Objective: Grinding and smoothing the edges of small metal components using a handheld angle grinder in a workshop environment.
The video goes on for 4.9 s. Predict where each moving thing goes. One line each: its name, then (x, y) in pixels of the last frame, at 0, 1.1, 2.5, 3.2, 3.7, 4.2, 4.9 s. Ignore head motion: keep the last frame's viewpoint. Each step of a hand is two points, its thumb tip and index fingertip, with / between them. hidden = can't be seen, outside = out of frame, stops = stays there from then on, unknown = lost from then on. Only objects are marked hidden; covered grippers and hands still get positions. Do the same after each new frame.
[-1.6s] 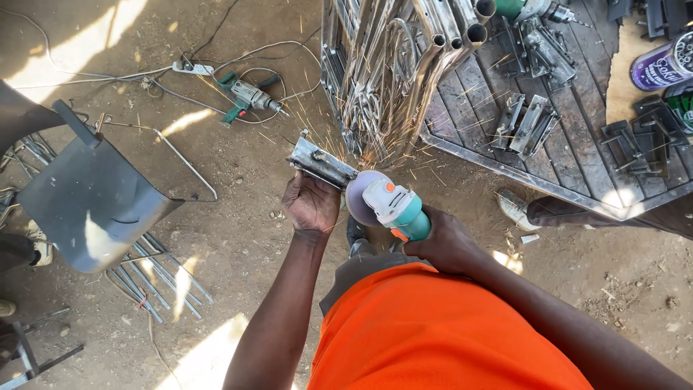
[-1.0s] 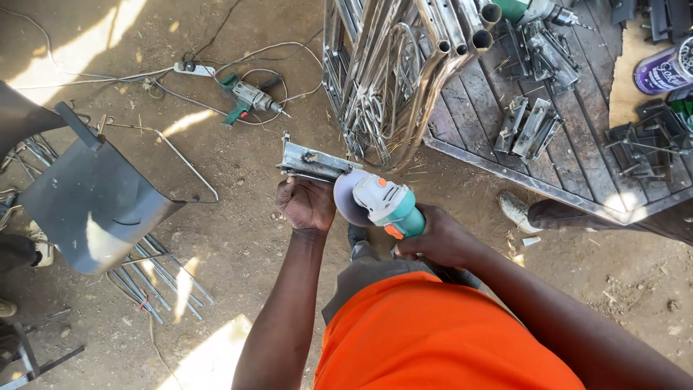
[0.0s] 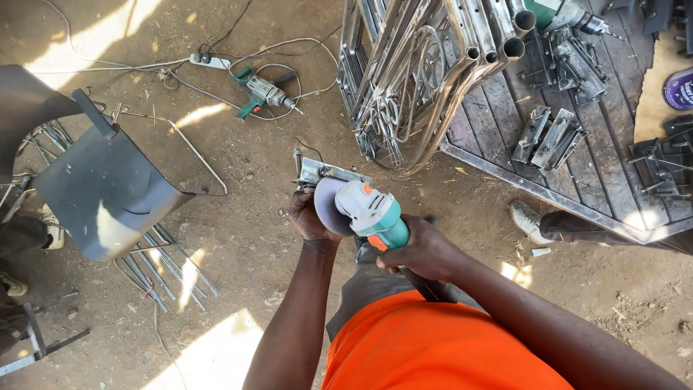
teal and white angle grinder: (378, 219) (377, 229) (375, 227) (389, 220) (384, 222) (383, 224) (390, 235)
welded metal bracket with bolts: (329, 174) (336, 180) (337, 177) (321, 180) (319, 183) (312, 179) (306, 179)
left hand: (309, 196)/(315, 182) (308, 194)/(321, 189) (308, 197)/(324, 189) (311, 193)/(309, 178) (309, 197)/(308, 182) (300, 187)/(300, 175) (286, 184)/(285, 172)
right hand: (379, 266)/(379, 246) (376, 276)/(374, 254) (380, 276)/(375, 252) (397, 265)/(392, 241) (395, 264)/(391, 238) (394, 267)/(391, 238) (400, 275)/(400, 242)

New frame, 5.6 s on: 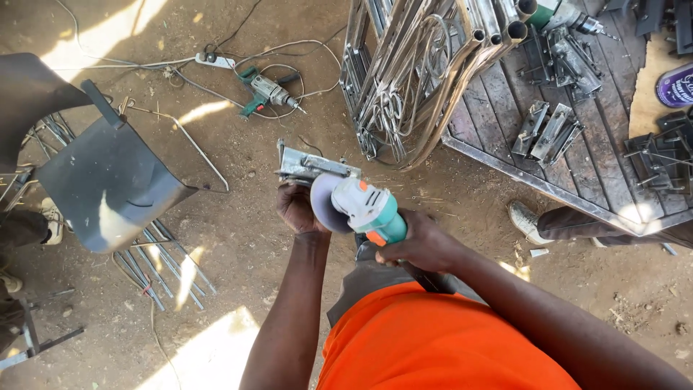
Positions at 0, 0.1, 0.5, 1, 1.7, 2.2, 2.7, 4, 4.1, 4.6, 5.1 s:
teal and white angle grinder: (378, 217) (379, 220) (377, 221) (385, 221) (440, 206) (450, 195) (448, 179) (449, 185) (445, 183) (434, 185) (408, 210)
welded metal bracket with bolts: (317, 169) (314, 174) (309, 176) (306, 174) (313, 202) (289, 184) (340, 204) (292, 280) (278, 272) (288, 189) (337, 204)
left hand: (291, 185)/(294, 183) (291, 188)/(293, 186) (282, 187)/(286, 183) (281, 189)/(279, 178) (326, 200)/(287, 185) (279, 165)/(263, 156) (335, 191)/(336, 190) (282, 251)/(289, 267) (266, 237)/(269, 252) (244, 166)/(277, 161) (315, 166)/(333, 168)
right hand: (377, 263)/(378, 241) (379, 265)/(379, 246) (374, 263)/(376, 244) (385, 263)/(384, 244) (428, 248)/(434, 233) (438, 237)/(441, 224) (430, 216)/(434, 208) (434, 226)/(438, 213) (431, 224)/(434, 212) (423, 226)/(428, 210) (402, 244)/(418, 215)

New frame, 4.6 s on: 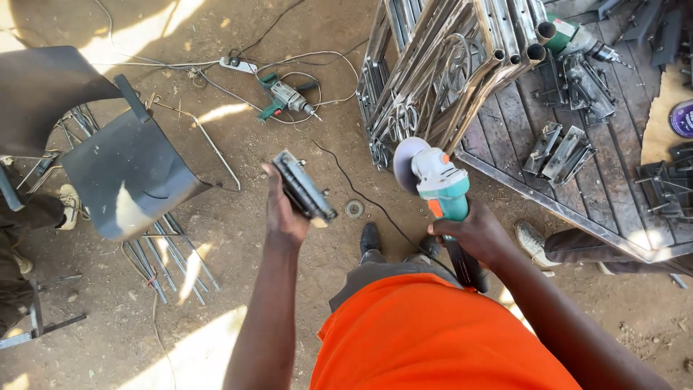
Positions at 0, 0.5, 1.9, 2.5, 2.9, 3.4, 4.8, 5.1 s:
teal and white angle grinder: (446, 193) (420, 215) (426, 206) (429, 209) (424, 204) (421, 195) (417, 183) (421, 188)
welded metal bracket with bolts: (304, 187) (351, 204) (364, 235) (352, 226) (352, 225) (350, 218) (350, 213) (349, 213)
left hand: (266, 161)/(295, 160) (333, 167)/(349, 170) (365, 199)/(367, 197) (352, 190)/(354, 192) (357, 191)/(358, 195) (346, 183)/(348, 185) (356, 176)/(358, 181) (356, 176)/(359, 178)
right hand: (433, 232)/(439, 217) (412, 247)/(430, 221) (419, 236)/(441, 214) (425, 240)/(445, 218) (419, 234)/(438, 213) (419, 225)/(436, 201) (411, 215)/(428, 192) (416, 219)/(436, 196)

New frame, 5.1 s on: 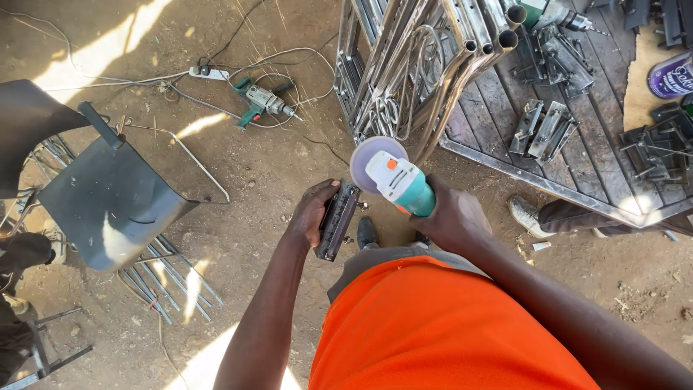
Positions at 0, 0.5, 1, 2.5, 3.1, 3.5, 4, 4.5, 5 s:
teal and white angle grinder: (407, 187) (399, 207) (400, 215) (408, 217) (401, 223) (403, 229) (404, 231) (401, 233) (381, 224)
welded metal bracket with bolts: (338, 220) (338, 195) (320, 171) (317, 164) (315, 166) (315, 170) (314, 173) (310, 179) (313, 182)
left hand: (340, 182)/(343, 183) (331, 163)/(336, 163) (295, 139)/(317, 141) (272, 150)/(297, 145) (266, 159)/(292, 144) (263, 164)/(289, 144) (259, 164)/(287, 145) (259, 168)/(285, 152) (271, 173)/(298, 159)
right hand: (406, 221)/(423, 193) (411, 237)/(416, 206) (412, 247)/(416, 214) (414, 251)/(417, 217) (415, 264)/(408, 230) (419, 268)/(410, 242) (420, 269)/(412, 245) (413, 269)/(409, 246) (386, 270)/(383, 249)

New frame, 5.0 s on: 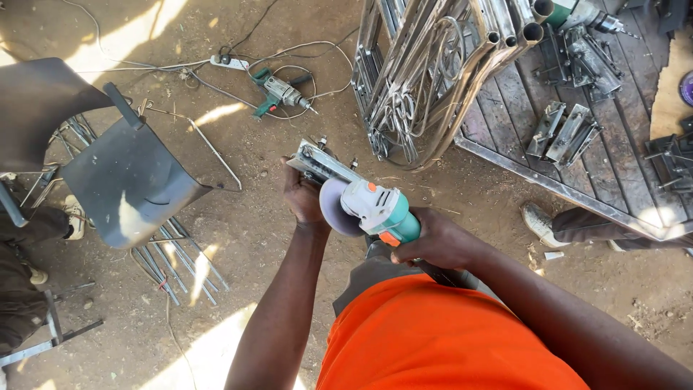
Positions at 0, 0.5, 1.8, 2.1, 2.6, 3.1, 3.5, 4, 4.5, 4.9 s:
teal and white angle grinder: (390, 214) (363, 204) (394, 207) (392, 207) (393, 203) stops
welded metal bracket with bolts: (325, 169) (318, 160) (340, 205) (343, 204) (346, 208) (346, 212) (346, 214) (344, 211) (345, 206) (343, 206)
left hand: (284, 158)/(311, 146) (287, 162)/(308, 161) (302, 191)/(338, 197) (307, 191)/(340, 190) (309, 185)/(343, 190) (312, 189)/(338, 208) (308, 191)/(333, 210) (312, 177)/(340, 186) (308, 184)/(318, 188) (308, 183)/(321, 187)
right hand: (392, 260)/(390, 240) (369, 250)/(365, 228) (401, 242)/(415, 214) (402, 244)/(417, 215) (405, 238)/(418, 210) (404, 231)/(417, 203) stops

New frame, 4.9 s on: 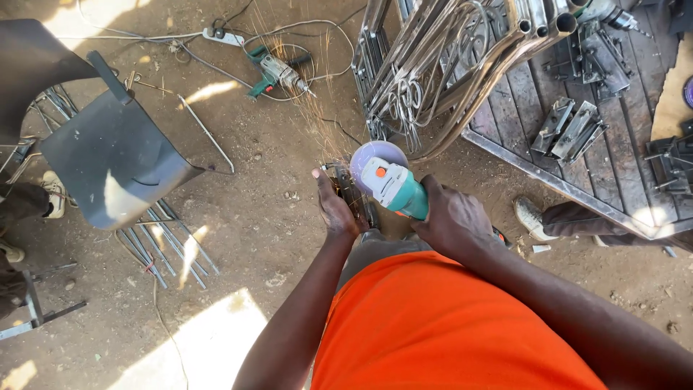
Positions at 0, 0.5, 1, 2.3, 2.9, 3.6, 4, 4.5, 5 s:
teal and white angle grinder: (400, 191) (398, 195) (404, 192) (408, 207) (412, 214) (440, 208) (441, 216) (456, 221) (483, 221)
welded metal bracket with bolts: (348, 195) (347, 187) (350, 190) (349, 186) (350, 180) (352, 173) (356, 162) (369, 166) (377, 171)
left hand: (314, 170)/(324, 174) (309, 173)/(325, 169) (312, 176)/(334, 169) (307, 168)/(326, 173) (312, 162)/(310, 175) (362, 155)/(319, 164) (373, 155)/(332, 162) (382, 154)/(331, 166) (355, 148)/(337, 154)
right hand: (416, 224)/(425, 195) (413, 228)/(422, 199) (418, 226)/(430, 198) (422, 239)/(431, 207) (428, 244)/(434, 213) (453, 240)/(463, 212) (459, 249)/(465, 217) (474, 251)/(477, 220) (499, 257)/(495, 221)

